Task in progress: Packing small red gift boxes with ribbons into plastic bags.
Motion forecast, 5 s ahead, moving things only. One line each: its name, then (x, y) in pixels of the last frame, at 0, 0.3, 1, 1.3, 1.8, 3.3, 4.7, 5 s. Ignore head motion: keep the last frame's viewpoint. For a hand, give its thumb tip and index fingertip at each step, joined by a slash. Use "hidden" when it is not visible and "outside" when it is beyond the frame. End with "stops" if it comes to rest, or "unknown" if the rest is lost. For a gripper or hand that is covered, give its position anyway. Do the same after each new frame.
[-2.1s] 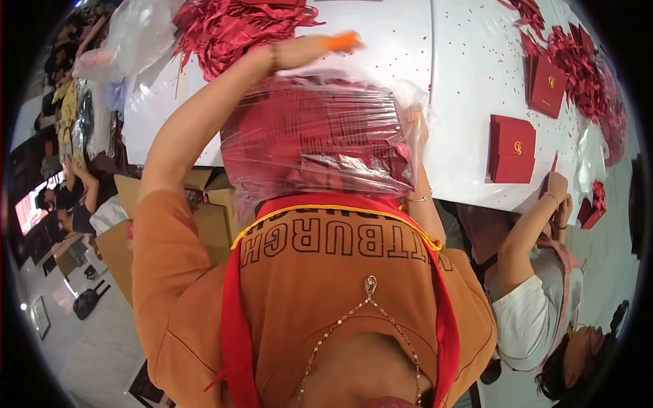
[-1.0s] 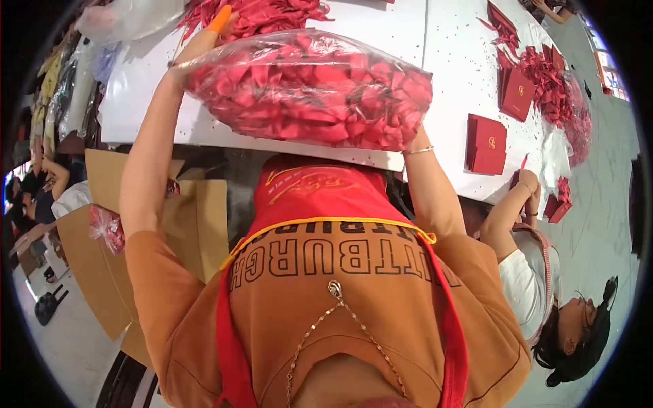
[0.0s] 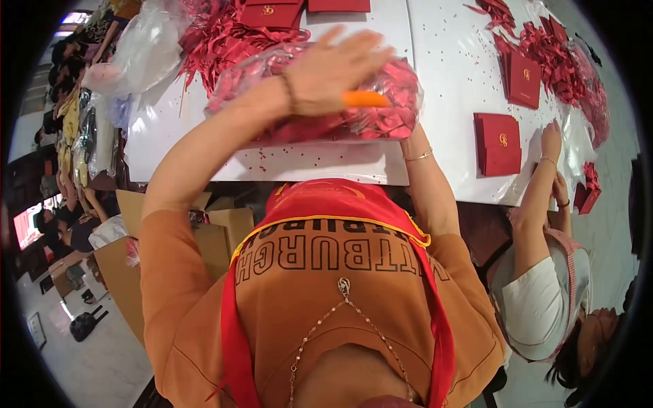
clear plastic bag of red gift boxes with ribbons: (316, 97) (318, 93) (294, 94) (296, 96) (301, 103) (338, 101) (327, 104) (321, 100)
left hand: (361, 96)/(369, 50) (389, 124)/(407, 76) (396, 100)/(399, 62) (314, 79)/(315, 47) (235, 82)/(234, 64) (258, 105)/(265, 107) (274, 88)/(274, 58) (261, 103)/(265, 73)
right hand: (399, 68)/(375, 59) (410, 75)/(389, 62) (402, 82)/(386, 59) (367, 88)/(359, 68) (372, 91)/(359, 77) (420, 111)/(399, 105) (403, 96)/(384, 88) (385, 101)/(369, 87)

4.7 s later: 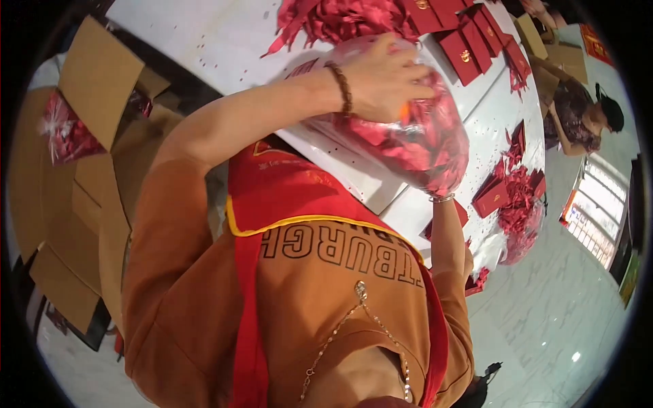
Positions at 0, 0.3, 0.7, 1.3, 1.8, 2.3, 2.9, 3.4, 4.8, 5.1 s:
clear plastic bag of red gift boxes with ribbons: (393, 120) (396, 116) (402, 125) (401, 122) (394, 112) (445, 187) (409, 175) (434, 187) (433, 194) (390, 160)
left hand: (402, 87)/(433, 75) (372, 79)/(403, 64) (446, 91)/(464, 71) (412, 171)/(442, 165) (320, 36)/(337, 40) (334, 46)/(342, 40) (437, 124)/(466, 102) (472, 143)/(484, 149) (457, 163)/(494, 132) (439, 91)/(453, 71)
right hand: (430, 157)/(422, 139) (420, 152)/(418, 131) (426, 142)/(429, 121) (440, 140)/(449, 123) (467, 142)/(474, 130) (518, 145)/(495, 105) (515, 124)/(507, 100) (562, 196)/(550, 172) (529, 140)/(531, 119) (499, 92)/(506, 81)

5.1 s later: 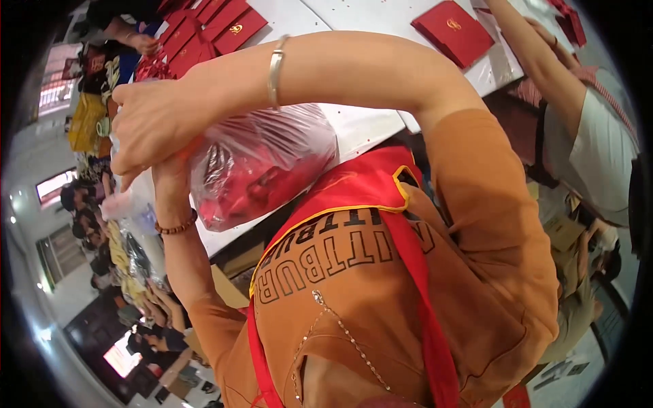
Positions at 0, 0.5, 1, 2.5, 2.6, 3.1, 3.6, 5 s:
clear plastic bag of red gift boxes with ribbons: (260, 163) (251, 161) (248, 146) (244, 158) (241, 156) (241, 162) (246, 142) (241, 144)
left hand: (201, 132)/(192, 116) (190, 122)/(194, 108) (217, 101)/(201, 88) (151, 124)/(153, 115) (148, 130)/(143, 118) (161, 153)/(161, 133) (183, 110)/(178, 92) (160, 143)/(182, 125)
right hand: (142, 182)/(141, 162) (223, 147)/(194, 104) (233, 98)/(228, 97) (223, 116)/(191, 116) (222, 115)/(195, 116) (220, 114)/(201, 114) (246, 118)/(233, 108) (214, 32)/(187, 59)

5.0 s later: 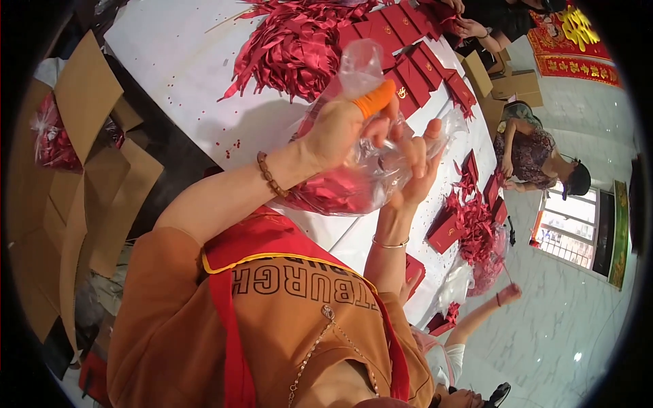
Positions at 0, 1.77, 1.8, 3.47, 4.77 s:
clear plastic bag of red gift boxes with ribbons: (342, 163) (317, 176) (317, 175) (299, 179) (303, 177)
left hand: (380, 78)/(392, 117) (405, 135)/(397, 126) (404, 135)/(396, 123) (317, 138)/(324, 130) (368, 170)/(350, 174)
right hand: (449, 145)/(436, 114) (379, 122)/(377, 107) (382, 121)/(379, 107) (359, 203)/(346, 212) (348, 211)/(336, 214)

